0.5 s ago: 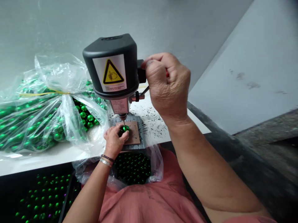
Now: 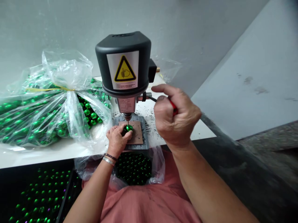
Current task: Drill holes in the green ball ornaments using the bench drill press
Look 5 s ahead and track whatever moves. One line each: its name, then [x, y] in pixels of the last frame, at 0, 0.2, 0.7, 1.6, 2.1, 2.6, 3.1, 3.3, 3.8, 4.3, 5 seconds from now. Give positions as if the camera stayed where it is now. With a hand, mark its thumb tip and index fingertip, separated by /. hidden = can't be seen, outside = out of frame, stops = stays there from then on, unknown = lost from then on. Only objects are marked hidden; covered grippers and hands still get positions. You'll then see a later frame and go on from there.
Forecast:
drill press lever with red grip: [172, 107] [169, 113] [161, 123] [167, 73] [168, 72] [178, 67] [179, 69] [180, 70] [180, 72] [182, 72] [176, 102]
green ball ornament: [129, 129] [128, 129] [128, 130] [119, 196] hidden hidden hidden hidden hidden hidden hidden
green ball ornament: hidden hidden hidden hidden [99, 121] [118, 130] [119, 133] [119, 135] [123, 128] [127, 128] [129, 129]
left hand: [130, 131]/[127, 127] [130, 131]/[128, 127] [130, 132]/[127, 127] [100, 119]/[99, 111] [105, 123]/[102, 117] [114, 126]/[121, 128] [122, 135]/[119, 129] [119, 139]/[121, 130] [127, 128]/[123, 126] [129, 131]/[126, 125] [131, 133]/[130, 125]
right hand: [164, 100]/[152, 91] [160, 109]/[151, 99] [156, 119]/[148, 111] [161, 52]/[149, 63] [161, 54]/[150, 64] [162, 55]/[152, 65] [162, 56]/[154, 68] [163, 54]/[154, 69] [164, 58]/[153, 69] [165, 60]/[155, 72] [161, 94]/[152, 91]

